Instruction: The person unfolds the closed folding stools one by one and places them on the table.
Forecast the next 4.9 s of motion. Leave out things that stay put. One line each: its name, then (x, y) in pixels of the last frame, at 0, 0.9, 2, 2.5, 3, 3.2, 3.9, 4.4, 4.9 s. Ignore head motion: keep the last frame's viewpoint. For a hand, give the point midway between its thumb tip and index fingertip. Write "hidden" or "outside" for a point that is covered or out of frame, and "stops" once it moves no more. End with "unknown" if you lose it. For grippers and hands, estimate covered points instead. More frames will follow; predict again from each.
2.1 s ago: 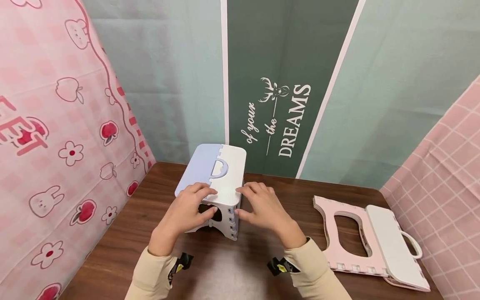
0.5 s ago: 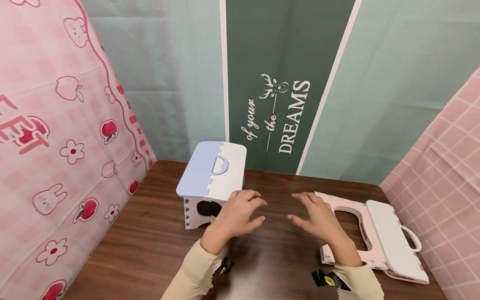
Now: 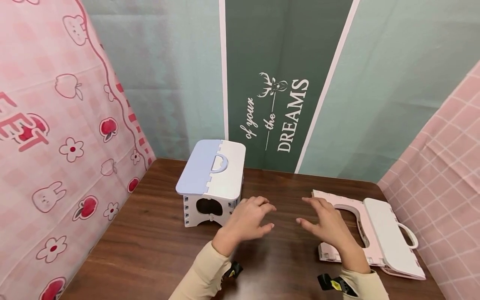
left hand: (280, 219) (292, 232) (311, 235) (315, 240) (318, 240) (321, 243) (335, 249) stops
right hand: (308, 212) (323, 223) (349, 230) (363, 236) (374, 240) (379, 241) (400, 252) (407, 262) (409, 273)

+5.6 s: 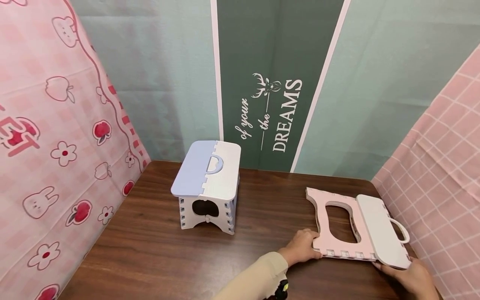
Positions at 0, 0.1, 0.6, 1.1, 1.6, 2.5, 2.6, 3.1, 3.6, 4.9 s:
pink and white folding stool: (364, 227) (364, 228) (364, 227) (363, 223) (362, 218) (360, 212) (360, 211) (356, 208) (353, 204) (339, 197)
left hand: (328, 249) (327, 248) (326, 248) (324, 246) (324, 244) (321, 244) (320, 244) (319, 244) (317, 242) (315, 243)
right hand: (399, 268) (398, 268) (409, 263) (414, 256) (419, 251) (416, 239) (415, 238) (410, 230) (405, 225) (383, 208)

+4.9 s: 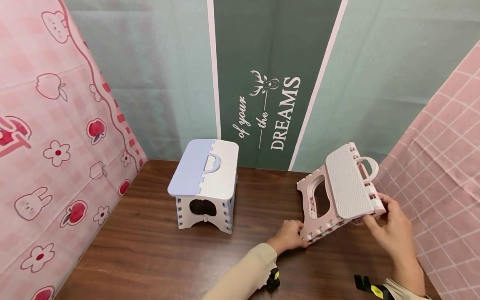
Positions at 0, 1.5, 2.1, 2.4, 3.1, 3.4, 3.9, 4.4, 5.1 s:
pink and white folding stool: (337, 196) (323, 191) (319, 191) stops
left hand: (313, 241) (312, 241) (312, 240) (312, 240) (311, 233) (312, 230) (317, 226) stops
right hand: (381, 207) (354, 196) (347, 195) stops

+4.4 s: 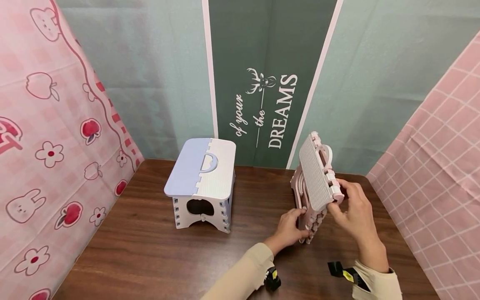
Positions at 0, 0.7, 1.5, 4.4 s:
right hand: (343, 193) (343, 193) (337, 214) unknown

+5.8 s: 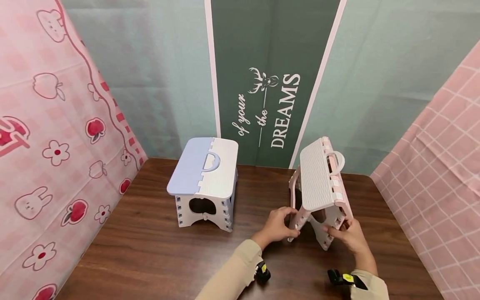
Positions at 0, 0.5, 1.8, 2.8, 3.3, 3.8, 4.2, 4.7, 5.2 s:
left hand: (305, 226) (303, 226) (299, 224) (295, 224) (295, 223) (296, 224) (297, 222) (294, 214) (289, 205)
right hand: (334, 224) (338, 227) (344, 228) (345, 226) (345, 225) (345, 224) (344, 224) (349, 223) (359, 218)

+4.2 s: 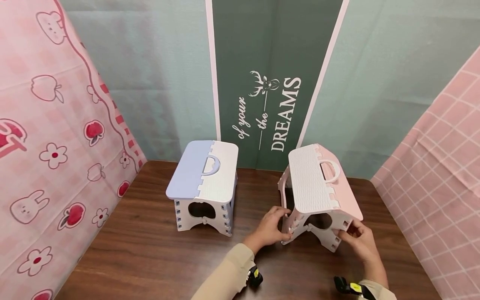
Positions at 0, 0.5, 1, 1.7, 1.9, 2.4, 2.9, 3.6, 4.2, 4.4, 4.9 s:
left hand: (297, 227) (294, 219) (289, 209) (293, 203) (296, 204) (308, 207) (320, 208) stops
right hand: (345, 229) (350, 228) (361, 224) (370, 216) (372, 213) (362, 208) (350, 202) (344, 200) (343, 202) stops

